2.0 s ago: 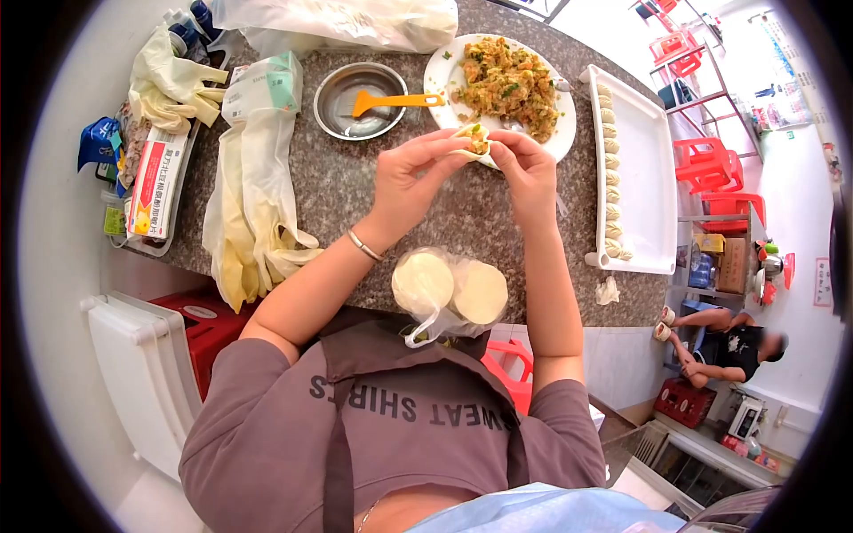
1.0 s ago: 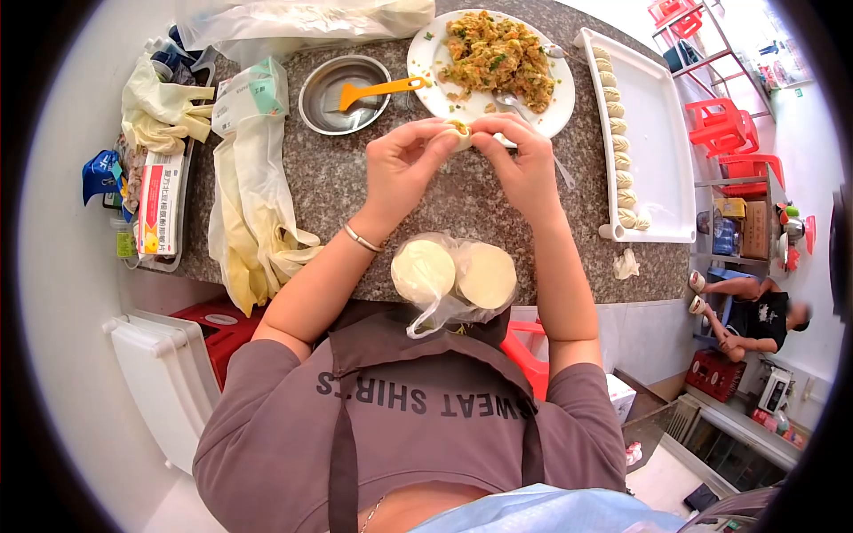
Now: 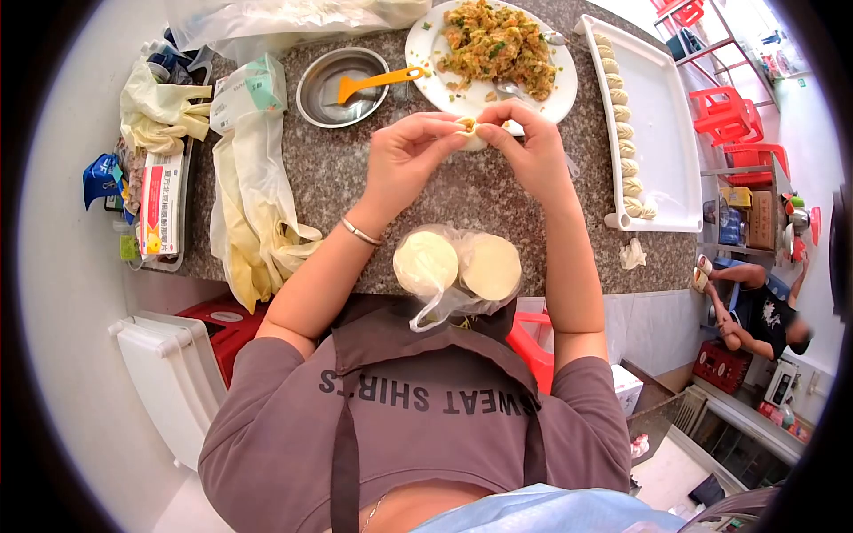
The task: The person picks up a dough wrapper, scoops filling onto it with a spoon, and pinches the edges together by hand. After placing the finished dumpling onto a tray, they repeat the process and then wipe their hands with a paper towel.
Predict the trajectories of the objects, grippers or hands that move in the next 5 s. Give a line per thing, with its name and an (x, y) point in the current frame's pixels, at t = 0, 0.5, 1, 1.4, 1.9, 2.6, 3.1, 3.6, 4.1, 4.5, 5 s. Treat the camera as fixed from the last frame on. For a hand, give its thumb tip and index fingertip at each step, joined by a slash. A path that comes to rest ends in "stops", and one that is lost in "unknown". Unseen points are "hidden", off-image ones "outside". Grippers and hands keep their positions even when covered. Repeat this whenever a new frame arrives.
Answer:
left hand: (457, 142)/(459, 128) (454, 134)/(453, 117) (453, 134)/(450, 121) (460, 143)/(465, 132) (456, 138)/(453, 123) (455, 137)/(442, 117) (456, 137)/(453, 124) (458, 138)/(456, 126) (455, 137)/(455, 128) (455, 138)/(452, 128) (463, 142)/(462, 124)

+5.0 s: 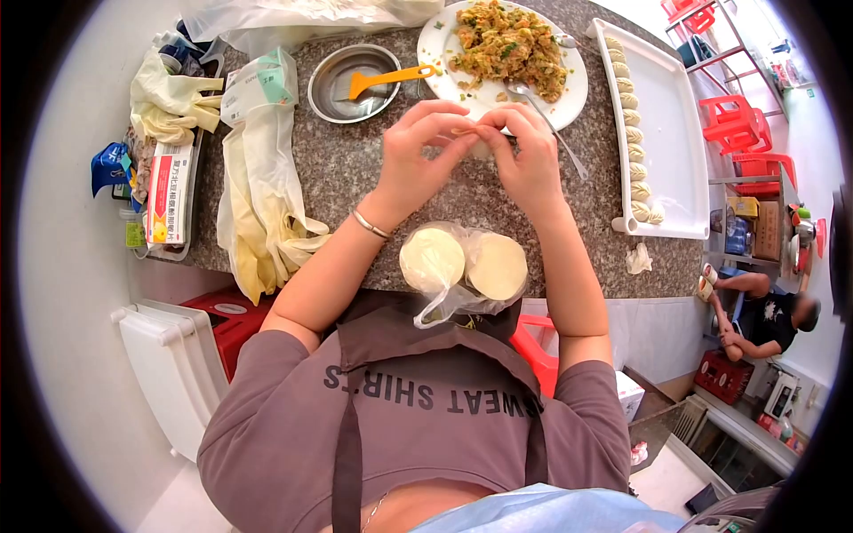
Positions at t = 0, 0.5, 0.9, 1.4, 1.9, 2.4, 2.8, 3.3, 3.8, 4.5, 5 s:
pleated dumpling: (480, 144) (481, 139) (475, 139) (473, 135) (466, 139) (473, 135) (474, 137) (472, 124) (592, 140) (655, 200) (655, 200)
crumpled paper towel: (638, 259) (638, 259) (638, 259) (638, 259) (638, 259) (638, 259) (638, 259) (638, 259) (638, 259) (638, 259) (618, 259)
left hand: (473, 140)/(473, 122) (465, 136)/(469, 126) (464, 135)/(466, 126) (455, 124)/(462, 119) (456, 122)/(458, 118) (456, 123)/(467, 110) (452, 125)/(474, 124) (446, 115)/(466, 110) (454, 120)/(484, 118) (458, 127)/(481, 117) (465, 124)/(505, 130)
right hand: (484, 129)/(486, 126) (489, 129)/(494, 125) (478, 131)/(483, 127) (484, 123)/(487, 121) (476, 127)/(481, 124) (484, 122)/(490, 120) (494, 125)/(491, 119) (476, 132)/(482, 107) (577, 158)/(584, 130) (672, 212)/(660, 184) (617, 266)/(624, 253)

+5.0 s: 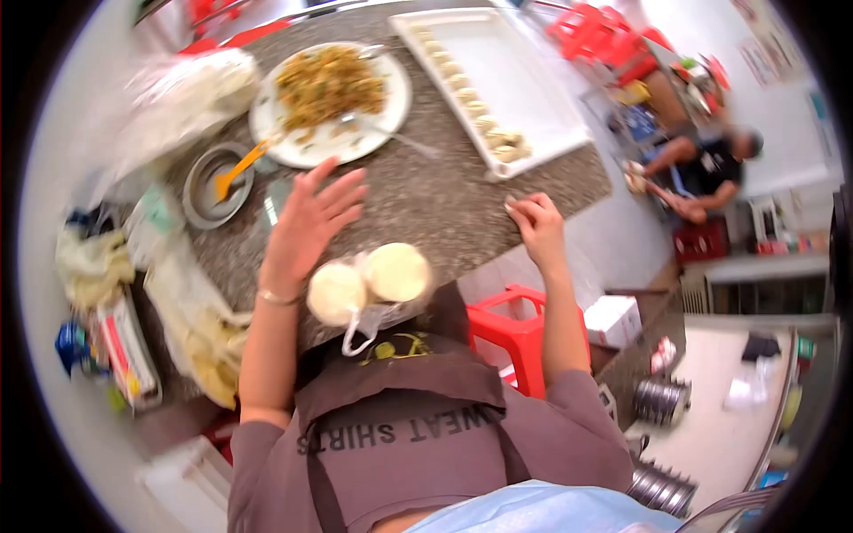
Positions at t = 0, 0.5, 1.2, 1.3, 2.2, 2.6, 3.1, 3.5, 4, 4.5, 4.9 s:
dough wrapper / dumpling: hidden hidden (394, 271) (394, 271) (391, 291) (335, 194) (338, 195) (328, 194) (307, 177) (304, 183) (302, 183)
long metal spoon: (388, 133) (388, 133) (388, 133) (388, 133) (388, 133) (369, 132) (379, 126) (368, 136) (346, 165) (347, 180) (348, 177)
crumpled paper towel: (513, 205) (365, 195) (501, 194) (531, 205) stops
left hand: (298, 174)/(338, 160) (288, 193)/(336, 167) (347, 224)/(381, 227) (353, 227)/(385, 232) (365, 300)/(380, 272) (320, 196)/(334, 182) (324, 193)/(335, 181) (317, 197)/(329, 179) (277, 177)/(300, 159) (274, 179)/(296, 165) (273, 180)/(296, 167)
right hand: (510, 211)/(510, 197) (367, 198)/(354, 185) (491, 207)/(494, 190) (424, 246)/(423, 228) (378, 280)/(379, 273) (389, 163)/(393, 125) (413, 145)/(401, 130) (397, 153)/(390, 140) (378, 183)/(366, 172) (376, 200)/(362, 190) (380, 197)/(364, 187)

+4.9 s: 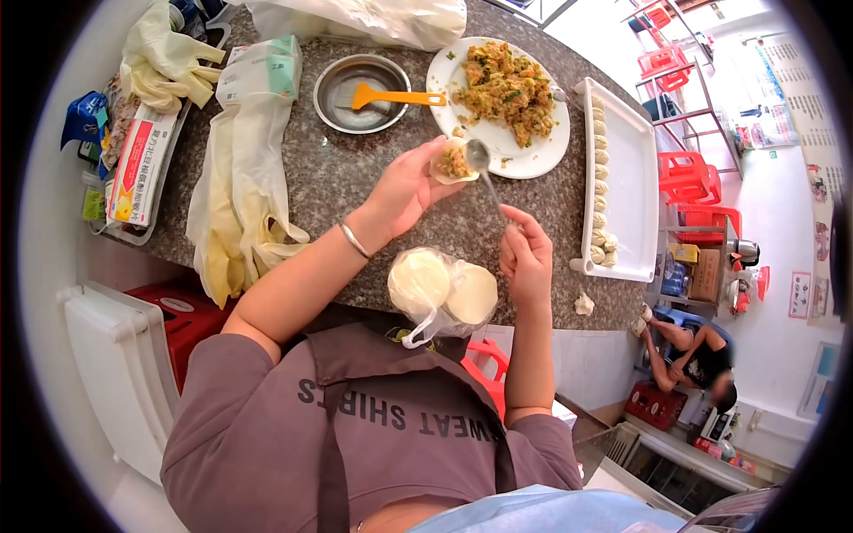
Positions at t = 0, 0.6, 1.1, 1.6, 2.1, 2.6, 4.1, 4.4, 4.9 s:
dough wrapper / dumpling: (454, 163) (462, 151) (469, 144) (472, 153) (479, 170) (481, 168) (485, 175) stops
long metal spoon: (490, 188) (525, 158) (531, 169) stops
left hand: (435, 139)/(457, 144) (470, 170)/(475, 140) (464, 159)/(463, 131) (468, 164)/(475, 151) (475, 176)/(485, 164) (471, 171)/(474, 161) (472, 177)/(476, 167) stops
right hand: (510, 228)/(501, 208) (533, 178)/(536, 164) (485, 159)/(482, 146) (486, 161)/(488, 153) (489, 171)/(491, 167) (495, 171)/(497, 165) stops

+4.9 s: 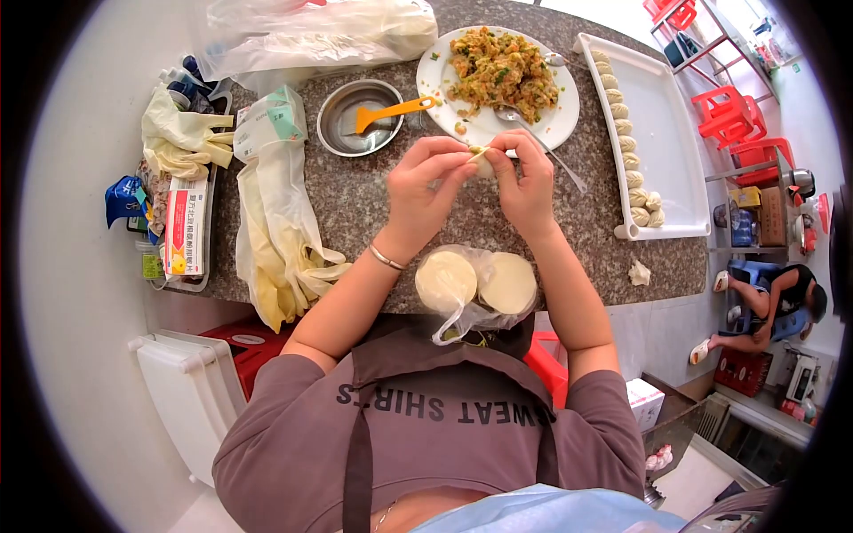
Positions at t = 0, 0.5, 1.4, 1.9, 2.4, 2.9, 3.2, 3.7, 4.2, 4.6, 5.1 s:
left hand: (468, 168)/(466, 160) (471, 168)/(471, 151) (466, 166)/(465, 152) (465, 168)/(471, 157) (466, 165)/(466, 153) (465, 167)/(472, 158) (469, 170)/(472, 161) (459, 159)/(463, 149) (460, 159)/(464, 153) (461, 160)/(468, 152) (452, 155)/(471, 141)

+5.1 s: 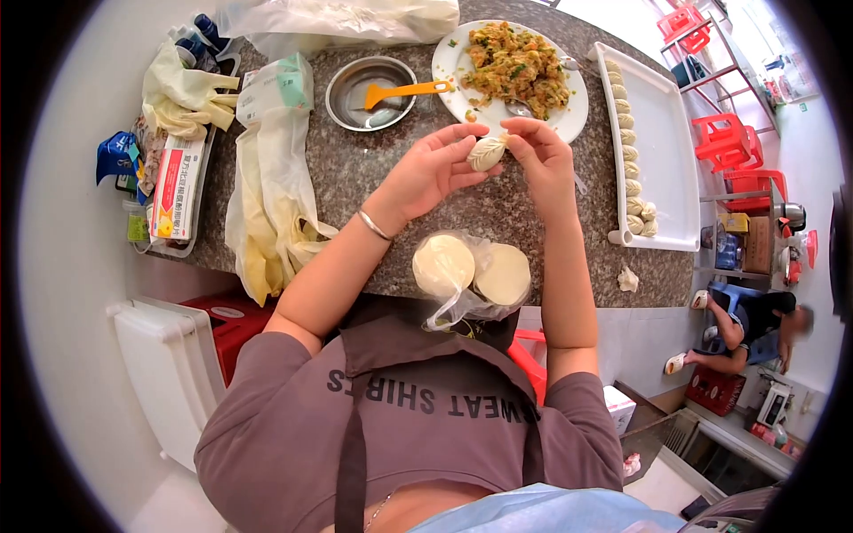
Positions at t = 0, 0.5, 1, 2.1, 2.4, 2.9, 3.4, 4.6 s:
dough wrapper / dumpling: (486, 152) (488, 157) (493, 147) (648, 197) stops
crumpled paper towel: (628, 280) (628, 280) (628, 280) (628, 280) (620, 280) (510, 172) (499, 165) (607, 257)
left hand: (465, 140)/(485, 129) (466, 138)/(485, 131) (466, 140)/(474, 127) (491, 165)/(492, 142) (491, 169)/(498, 152) (497, 190)/(516, 176) (489, 170)/(485, 173) (276, 75)/(273, 77)
right hand: (511, 137)/(507, 133) (505, 150)/(503, 143) (506, 145)/(506, 126) (667, 196)/(667, 196) (633, 282)/(636, 282) (515, 187)/(517, 177) (500, 176)/(502, 163) (614, 273)/(622, 262)

